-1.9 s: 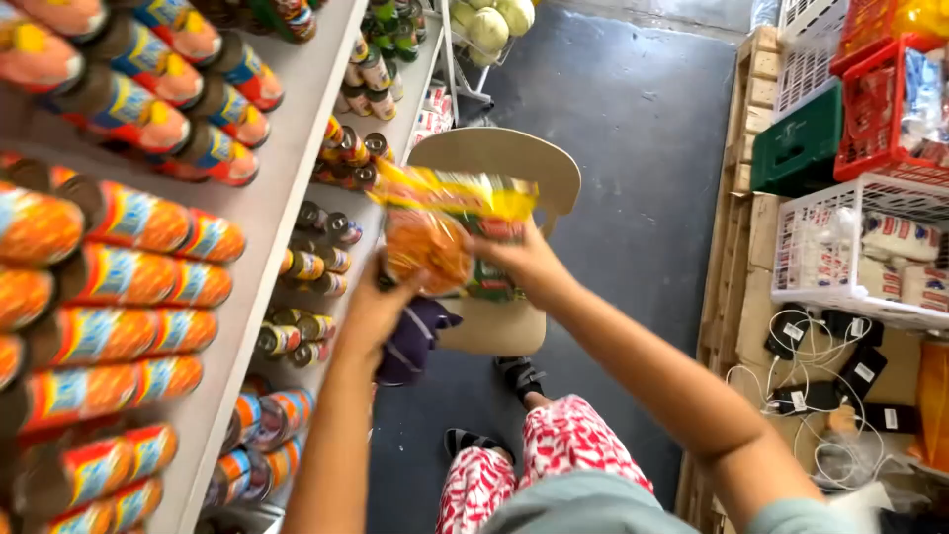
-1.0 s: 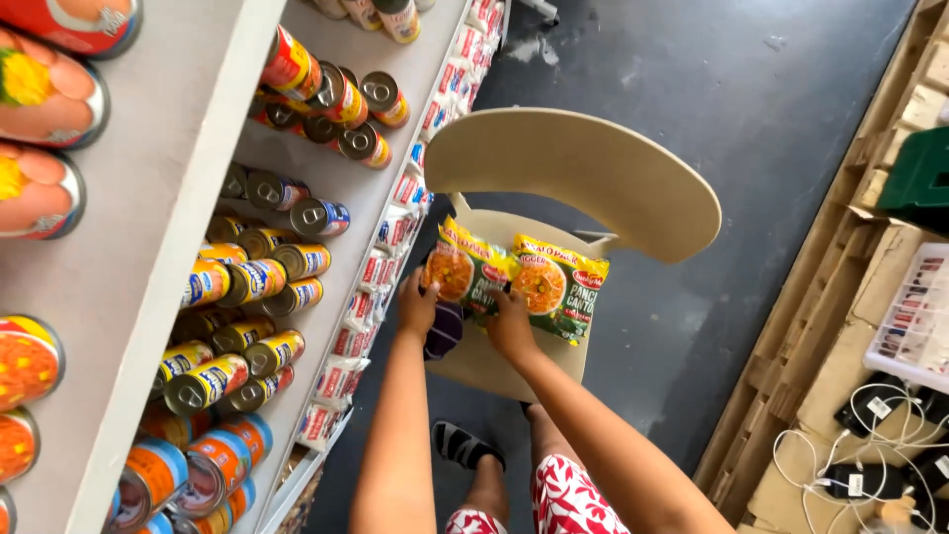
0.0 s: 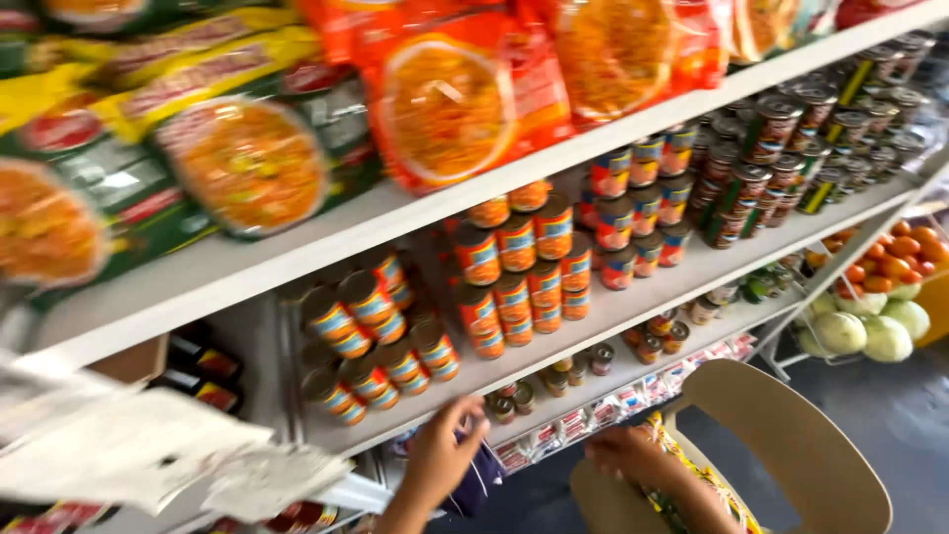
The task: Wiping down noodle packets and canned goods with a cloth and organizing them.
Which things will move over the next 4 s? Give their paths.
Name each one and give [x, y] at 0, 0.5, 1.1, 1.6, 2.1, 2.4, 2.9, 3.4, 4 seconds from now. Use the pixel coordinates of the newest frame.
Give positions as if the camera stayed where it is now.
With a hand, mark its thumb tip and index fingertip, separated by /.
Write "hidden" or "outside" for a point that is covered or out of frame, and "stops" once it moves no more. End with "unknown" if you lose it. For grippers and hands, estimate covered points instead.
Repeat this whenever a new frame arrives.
navy cloth with white stripes: [474, 475] [122, 377] [139, 350] [96, 289] [48, 305] outside outside [85, 308] [213, 234]
green and yellow pancit canton packet: [74, 200] [48, 171] [70, 130] [12, 122] outside [40, 82] [36, 85] [350, 23] [344, 62]
pair of green and yellow noodle packets: [267, 141] [267, 141] [267, 141] [267, 141] [267, 141] [267, 141] [267, 141] [155, 131] [186, 81]
left hand: [484, 428]/[478, 401] [55, 295]/outside [64, 271]/outside outside/[2, 230] outside outside outside outside [132, 147]/[128, 139]
right hand: [600, 456]/[599, 465] [9, 170]/outside outside outside outside outside outside [247, 67]/[264, 46] [217, 47]/outside

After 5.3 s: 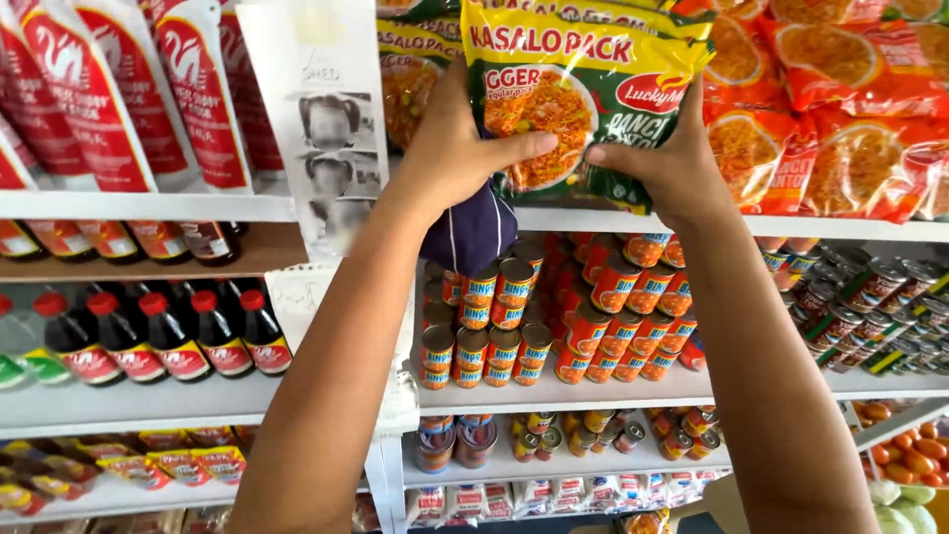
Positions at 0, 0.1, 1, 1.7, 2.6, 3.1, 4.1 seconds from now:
navy cloth with white stripes: [472, 230] [476, 227] [507, 220] [772, 475] outside outside [655, 493]
green and yellow pancit canton packet: [578, 104] [587, 105] [615, 121] [784, 500] outside outside outside
pair of green and yellow noodle packets: [593, 18] [606, 21] hidden [850, 428] hidden hidden hidden
left hand: [546, 143]/[505, 63] [551, 141]/[510, 49] [569, 169]/[534, 90] [808, 466]/[819, 380] outside outside [676, 453]/[665, 426]
right hand: [595, 160]/[645, 66] [596, 157]/[649, 73] [624, 176]/[663, 134] outside/[837, 529] outside outside [637, 522]/[617, 485]

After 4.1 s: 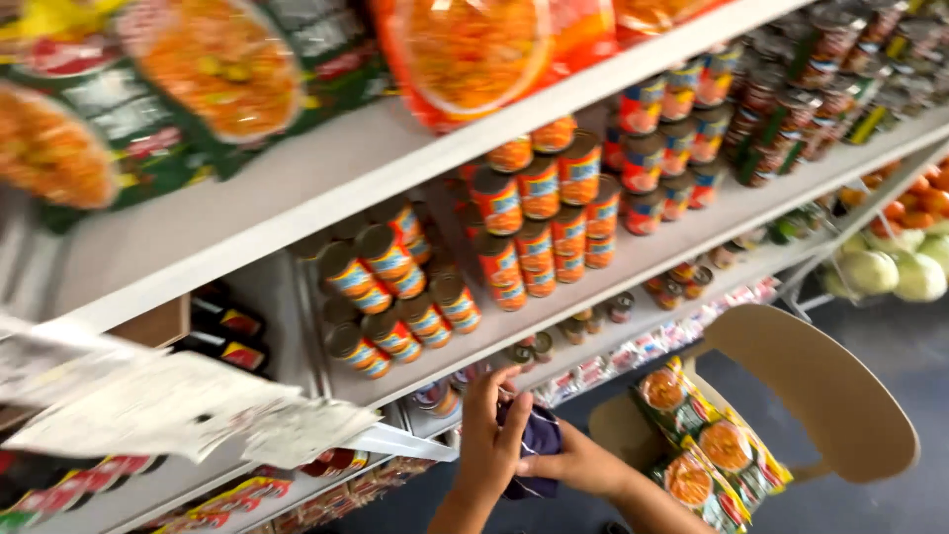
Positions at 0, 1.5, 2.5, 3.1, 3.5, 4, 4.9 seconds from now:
navy cloth with white stripes: [531, 442] [129, 119] [150, 185] [94, 204] [329, 263] [716, 474] [664, 492]
green and yellow pancit canton packet: [74, 126] [15, 1] [6, 105] outside [110, 195] [619, 377] [632, 423]
green and yellow noodle packet bunch: hidden hidden outside outside outside [591, 308] [626, 393]
left hand: [528, 401]/[520, 370] outside outside outside [128, 279]/[113, 281] [605, 452]/[591, 379] [630, 409]/[603, 399]
right hand: [525, 474]/[510, 434] [64, 93]/[99, 39] [122, 159]/[120, 63] [111, 128]/outside [375, 183]/[367, 34] [733, 443]/[736, 313] [674, 483]/[675, 462]

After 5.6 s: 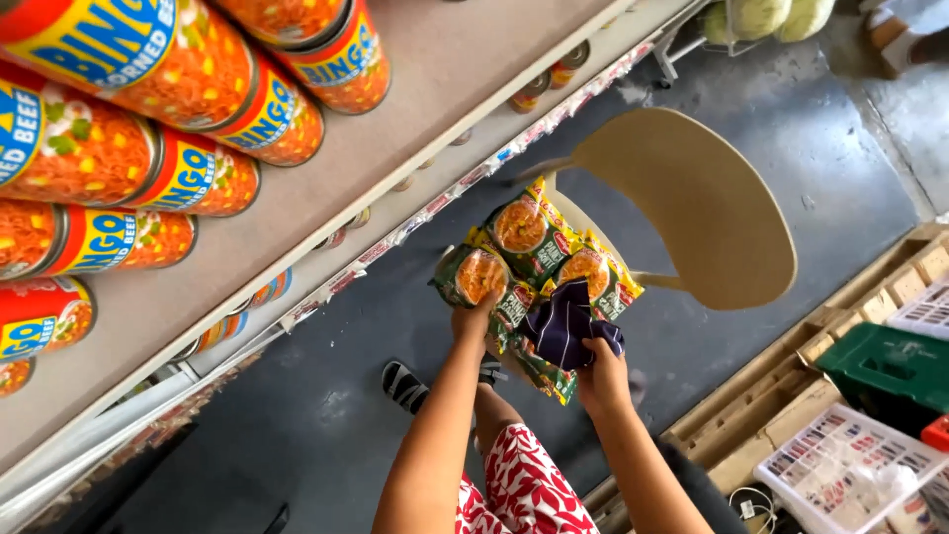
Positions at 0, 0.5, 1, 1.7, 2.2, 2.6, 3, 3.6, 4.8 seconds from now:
navy cloth with white stripes: [568, 326] [417, 447] [248, 531] outside hidden hidden hidden hidden hidden
green and yellow pancit canton packet: [482, 282] [418, 352] [231, 468] outside hidden outside outside outside hidden
left hand: [501, 285]/[470, 298] [368, 392]/[417, 381] [188, 505]/[253, 434] outside unknown
right hand: [584, 335]/[595, 331] [387, 489]/[388, 435] outside outside unknown

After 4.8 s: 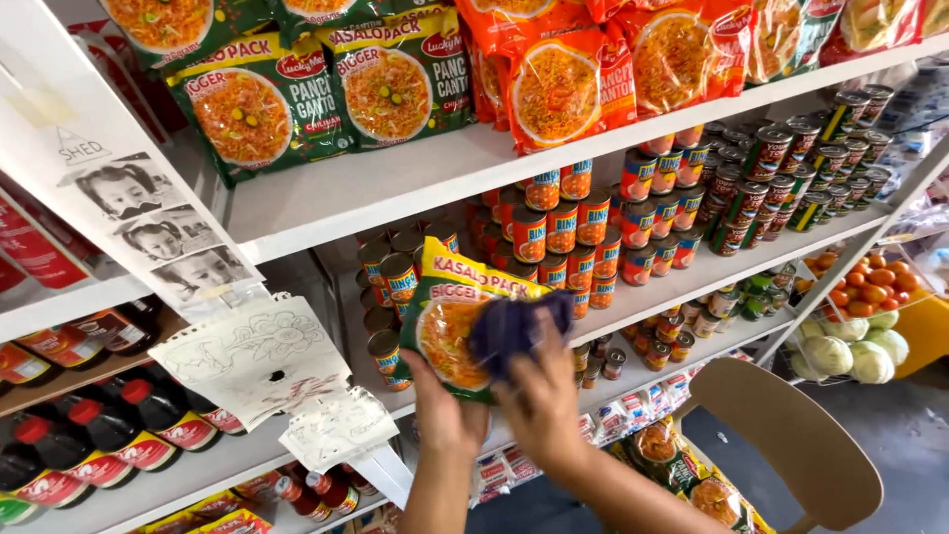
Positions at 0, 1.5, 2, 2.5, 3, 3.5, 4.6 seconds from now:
navy cloth with white stripes: [512, 334] [499, 407] [495, 322] [466, 339] [493, 393] [487, 350] [438, 254]
green and yellow pancit canton packet: [474, 323] [504, 313] [502, 357] [514, 334] [474, 325] [492, 330] [450, 360]
left hand: [400, 356]/[446, 309] [432, 348]/[499, 331] [464, 361]/[482, 344] [481, 374]/[489, 363] [446, 375]/[457, 354] [463, 364]/[497, 351] [414, 357]/[425, 356]
right hand: [498, 386]/[502, 359] [521, 416]/[522, 401] [489, 360]/[495, 315] [479, 382]/[476, 351] [511, 429]/[498, 390] [464, 413]/[479, 355] [437, 316]/[441, 274]

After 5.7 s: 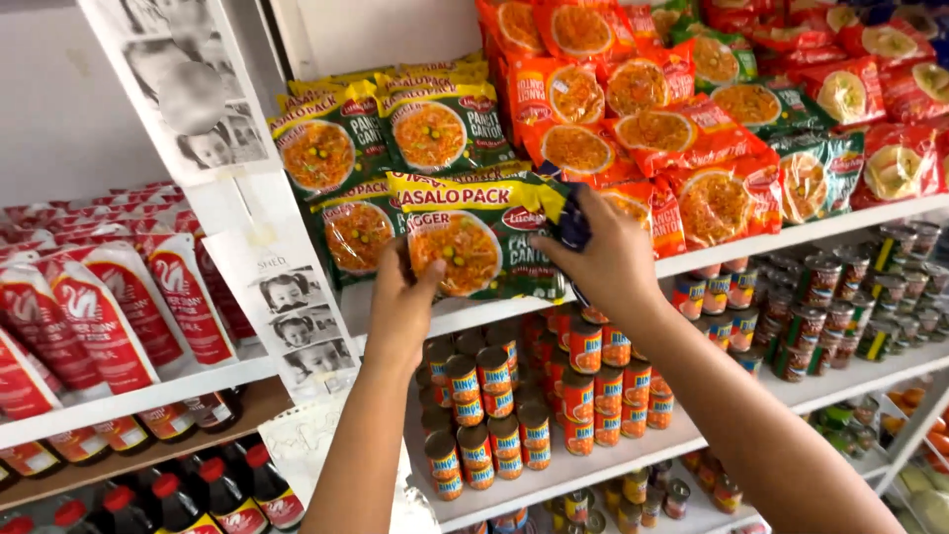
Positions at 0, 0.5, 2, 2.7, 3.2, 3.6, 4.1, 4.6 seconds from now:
navy cloth with white stripes: [568, 220] [519, 190] [742, 363] outside outside [750, 493] [566, 521] outside
green and yellow pancit canton packet: hidden hidden outside outside outside outside [596, 511] [587, 508]
green and yellow pancit canton packet: [477, 234] [466, 234] hidden hidden hidden hidden [487, 271] [487, 271]
left hand: [448, 256]/[418, 234] [449, 250]/[421, 241] [565, 370]/[563, 361] outside outside outside outside/[559, 524] [515, 505]/[554, 497]
right hand: [533, 248]/[567, 199] [526, 235]/[525, 186] [704, 341]/[731, 341] outside outside [738, 528]/[753, 498] outside/[567, 528] outside

